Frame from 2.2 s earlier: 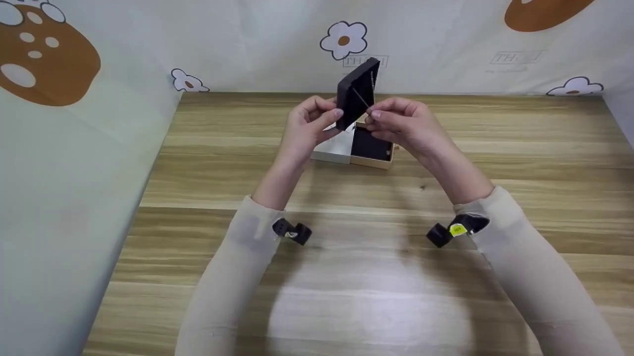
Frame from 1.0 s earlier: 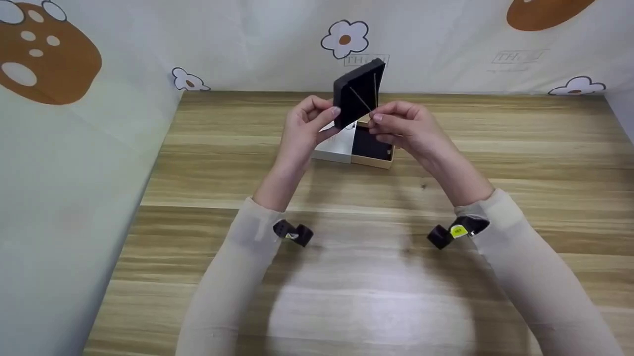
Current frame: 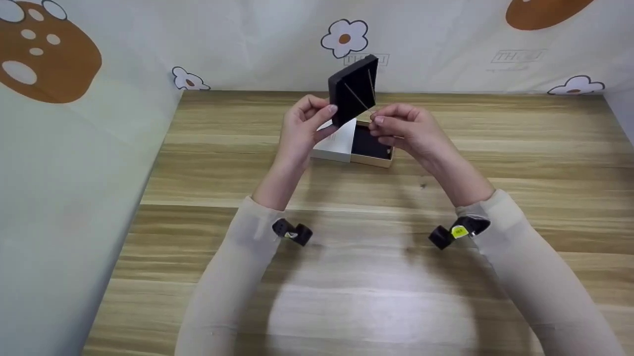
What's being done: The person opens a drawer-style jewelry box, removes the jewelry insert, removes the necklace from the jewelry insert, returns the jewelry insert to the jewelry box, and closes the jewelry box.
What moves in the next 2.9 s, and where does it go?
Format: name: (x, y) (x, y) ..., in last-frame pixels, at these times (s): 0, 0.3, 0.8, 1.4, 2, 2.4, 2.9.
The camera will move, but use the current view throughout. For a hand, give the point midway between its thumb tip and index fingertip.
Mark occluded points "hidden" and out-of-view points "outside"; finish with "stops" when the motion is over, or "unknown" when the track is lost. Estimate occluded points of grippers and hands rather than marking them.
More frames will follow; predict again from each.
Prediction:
black foam jewelry insert: (353, 90) (352, 90) (347, 88) (340, 86) (335, 84) (331, 84) (329, 84)
left hand: (329, 111) (328, 111) (323, 109) (317, 107) (312, 106) (309, 106) (307, 105)
right hand: (371, 121) (372, 122) (372, 125) (376, 127) (380, 131) (382, 136) (385, 138)

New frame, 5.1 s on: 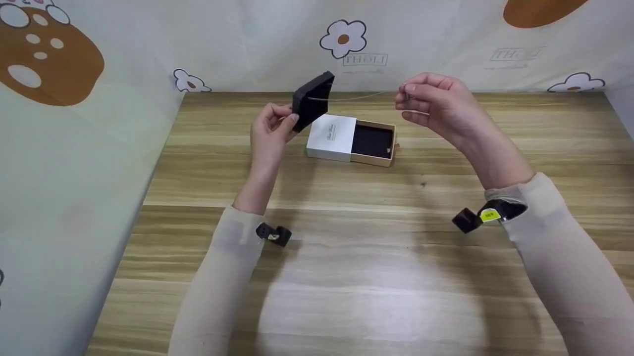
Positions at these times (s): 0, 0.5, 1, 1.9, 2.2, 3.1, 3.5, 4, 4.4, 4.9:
black foam jewelry insert: (312, 100) (312, 102) (314, 105) (315, 112) (316, 115) stops
thin silver pendant necklace: (366, 95) (366, 94) (370, 94) (375, 95) (377, 95) stops
left hand: (290, 119) (290, 120) (290, 123) (292, 128) (293, 128) (292, 130) stops
right hand: (400, 92) (400, 90) (404, 89) (408, 90) (410, 89) (416, 87) (417, 87) (418, 86) (421, 84) (425, 83)

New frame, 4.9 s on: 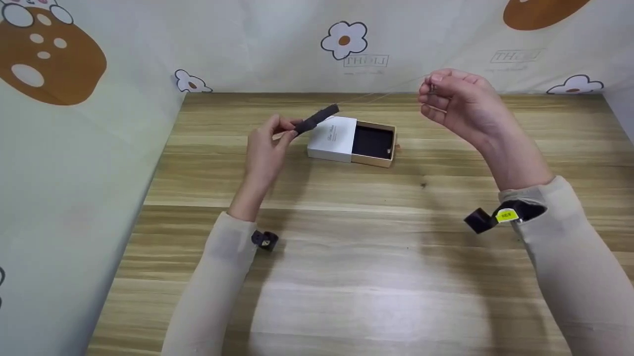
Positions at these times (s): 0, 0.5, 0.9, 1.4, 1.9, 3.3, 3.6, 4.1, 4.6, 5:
thin silver pendant necklace: (382, 95) (381, 96) (381, 96) (382, 96) (384, 96) (439, 107) (448, 99) (453, 103) (450, 108) (472, 106)
right hand: (425, 84) (429, 84) (431, 84) (433, 85) (436, 85) (452, 80) (460, 80) (469, 80) (484, 78) (490, 77)

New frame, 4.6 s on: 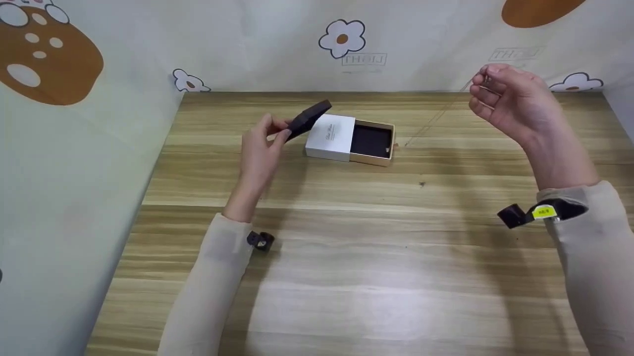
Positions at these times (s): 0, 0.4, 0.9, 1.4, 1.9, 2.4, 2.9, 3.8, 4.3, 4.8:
thin silver pendant necklace: (448, 107) (471, 104) (472, 107) (476, 114) (476, 119) (479, 125) (482, 131) stops
right hand: (483, 76) (488, 75) (500, 77) (502, 84) (504, 91) (509, 100) (516, 110) (513, 139) (518, 146) (518, 153)

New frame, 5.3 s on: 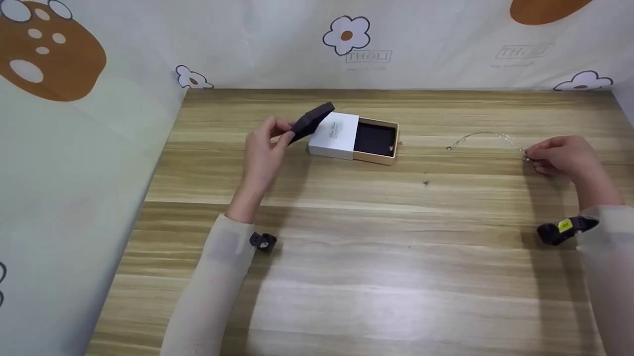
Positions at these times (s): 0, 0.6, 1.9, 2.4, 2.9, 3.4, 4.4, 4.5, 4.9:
black foam jewelry insert: (310, 121) (313, 120) (322, 121) (325, 121) (329, 121) (335, 121) (350, 118) (351, 119) (356, 122)
thin silver pendant necklace: (491, 133) (492, 133) (473, 135) (462, 140) (458, 142) (456, 143) (497, 134) stops
left hand: (289, 135) (290, 134) (299, 133) (301, 132) (305, 132) (312, 131) (326, 129) (327, 129) (330, 131)
right hand: (524, 156) (516, 150) (474, 143) (463, 139) (458, 138) (454, 134) (433, 126) (429, 126) (416, 125)

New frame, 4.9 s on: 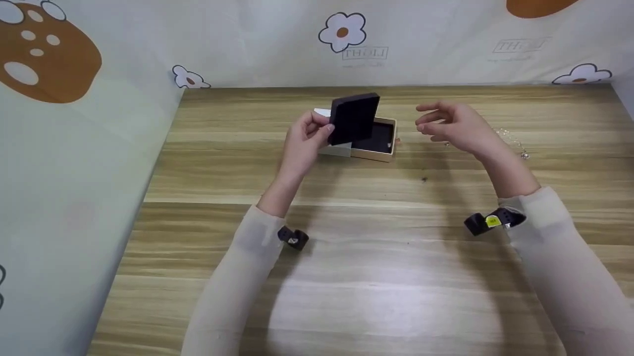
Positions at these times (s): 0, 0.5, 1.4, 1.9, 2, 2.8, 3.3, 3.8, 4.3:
black foam jewelry insert: (353, 119) (360, 120) (370, 125) (370, 126) (370, 126) (370, 126) (372, 125) (378, 120) (381, 118)
left hand: (327, 129) (332, 129) (340, 130) (342, 131) (342, 132) (339, 128) (336, 126) stops
right hand: (413, 121) (400, 125) (383, 128) (379, 129) (378, 129) (378, 130) (381, 130) (387, 127) (391, 127)

